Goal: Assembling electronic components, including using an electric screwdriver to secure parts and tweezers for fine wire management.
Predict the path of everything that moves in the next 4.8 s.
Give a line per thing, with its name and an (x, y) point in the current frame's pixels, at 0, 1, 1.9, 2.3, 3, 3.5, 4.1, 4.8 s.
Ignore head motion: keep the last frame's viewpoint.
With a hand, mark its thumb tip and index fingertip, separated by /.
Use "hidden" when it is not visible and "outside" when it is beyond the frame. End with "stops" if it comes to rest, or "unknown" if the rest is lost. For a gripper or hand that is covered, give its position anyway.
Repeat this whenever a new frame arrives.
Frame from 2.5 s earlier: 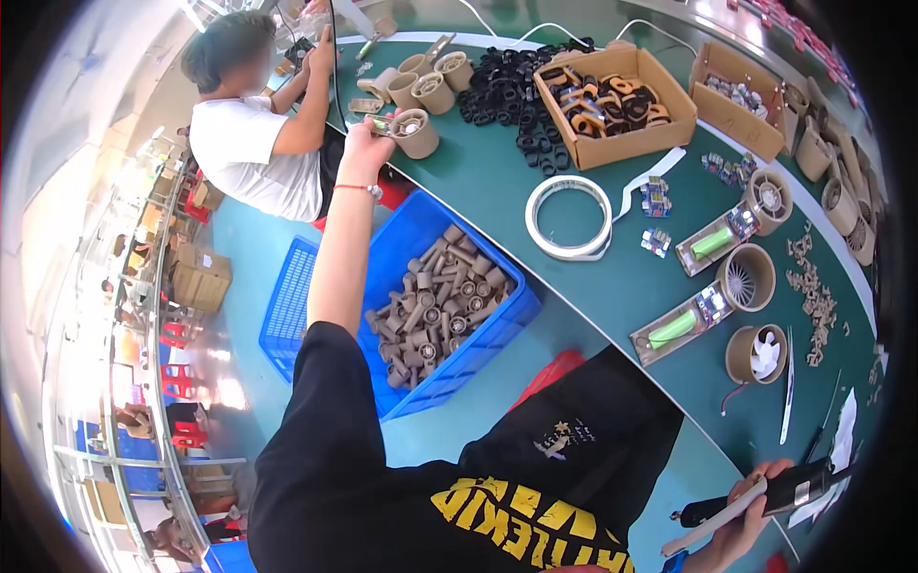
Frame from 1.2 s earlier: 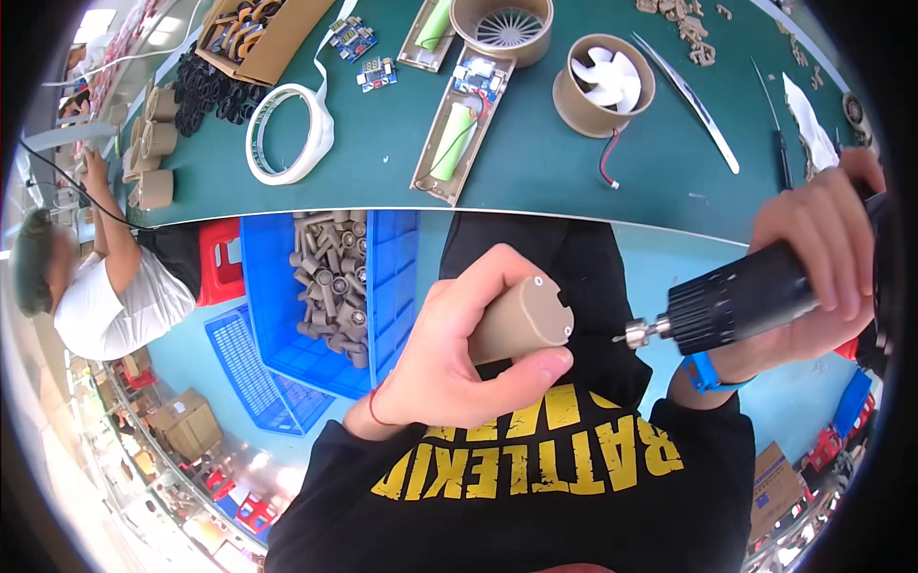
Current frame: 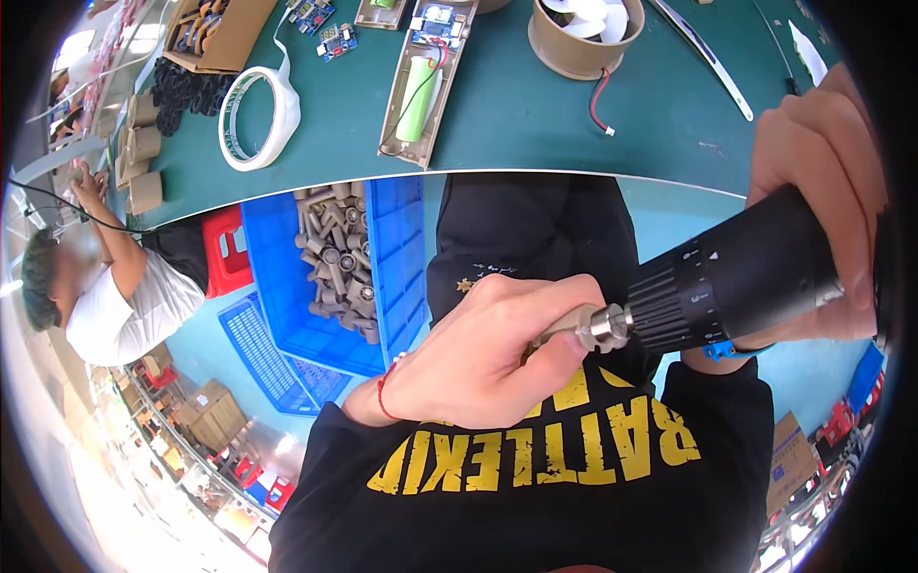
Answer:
black electric screwdriver: (746, 269) (768, 244) (764, 248) (743, 259) (746, 241) (745, 220) (783, 231) (805, 303)
beige plastic handle cover: (567, 324) (507, 284) (535, 312) (548, 321) (533, 300) (487, 289) (461, 266) (565, 218)
left hand: (570, 339)/(581, 333) (571, 309)/(570, 291) (548, 329)/(570, 293) (550, 336)/(575, 297) (547, 329)/(567, 287) (551, 294)/(551, 272) (487, 274)/(494, 257) (582, 191)/(589, 201)

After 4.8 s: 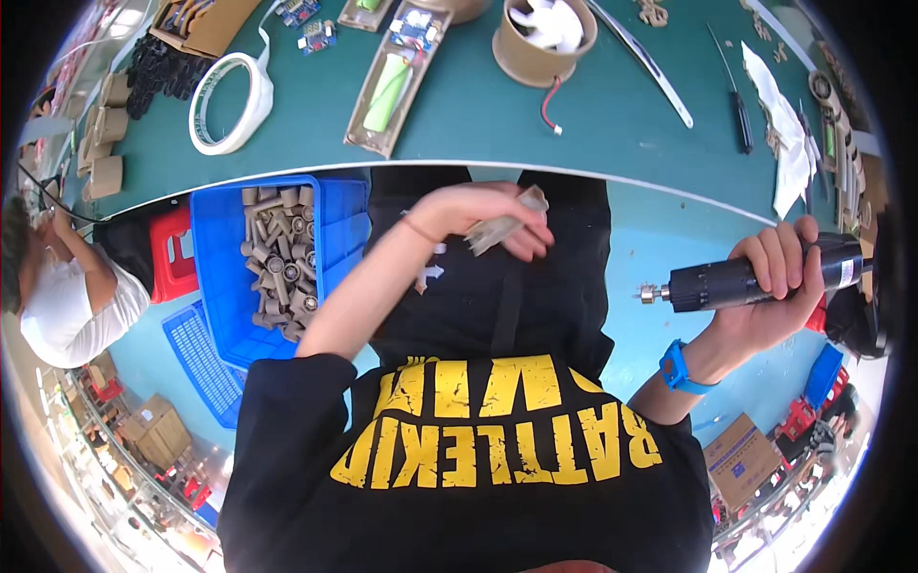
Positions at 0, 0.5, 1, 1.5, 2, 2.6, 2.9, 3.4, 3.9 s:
black electric screwdriver: (749, 279) (767, 247) (759, 195) (738, 169) (751, 163) (751, 148) (748, 165) (750, 164) (752, 179)
beige plastic handle cover: (506, 221) (452, 235) (385, 253) (101, 211) hidden hidden hidden hidden hidden
left hand: (524, 194)/(530, 204) (523, 147)/(526, 147) (407, 238)/(421, 236) (73, 204)/(86, 194) (79, 208)/(82, 195) (584, 226)/(592, 162) (574, 218)/(583, 191) (576, 210)/(597, 189) (580, 229)/(600, 218)
right hand: (817, 253)/(812, 236) (823, 217)/(818, 193) (834, 162)/(817, 143) (825, 122)/(803, 98) (832, 110)/(819, 93) unknown

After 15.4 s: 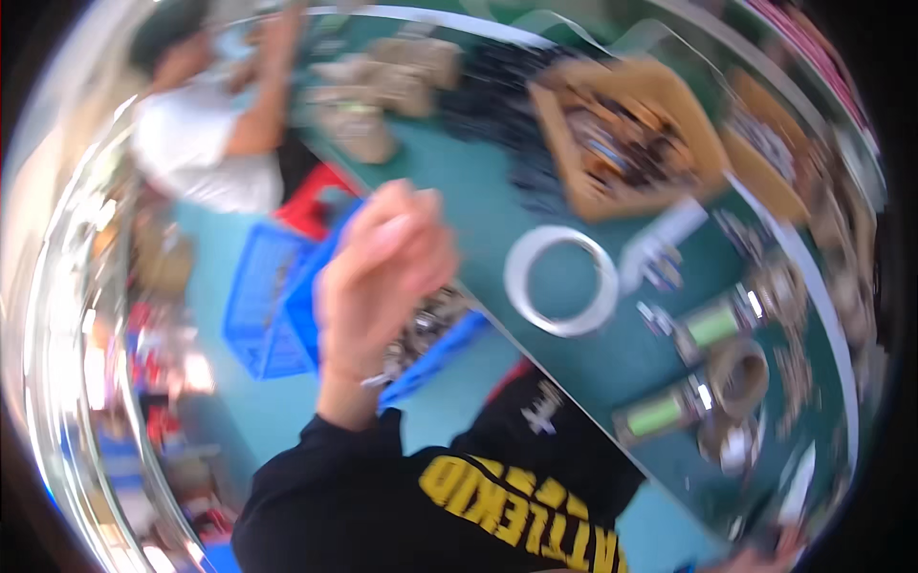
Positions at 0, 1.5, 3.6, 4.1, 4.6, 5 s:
black electric screwdriver: (767, 544) (805, 486) hidden hidden (807, 494) (798, 494)

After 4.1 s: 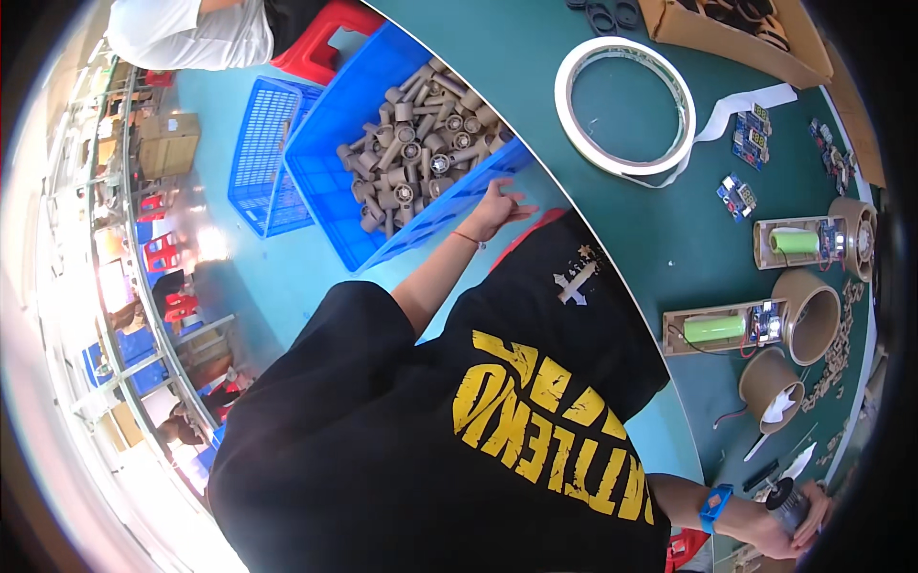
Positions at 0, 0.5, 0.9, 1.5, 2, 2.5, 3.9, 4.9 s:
black electric screwdriver: hidden (788, 507) (785, 504) (756, 541) outside (787, 514) hidden hidden
round fan motor housing with white blades: (772, 390) (772, 390) (772, 390) (772, 390) (772, 390) (772, 390) (815, 431) (812, 391)
open fan body with grille and green battery: (757, 322) (757, 322) (757, 322) (757, 322) (757, 322) (757, 322) (746, 343) (745, 343)
left hand: (510, 188)/(519, 191) (511, 245)/(516, 232) (479, 206)/(486, 203) (562, 381)/(597, 390) (628, 526)/(690, 495) (647, 387)/(697, 415) (679, 334)/(762, 321) (705, 360)/(754, 319)

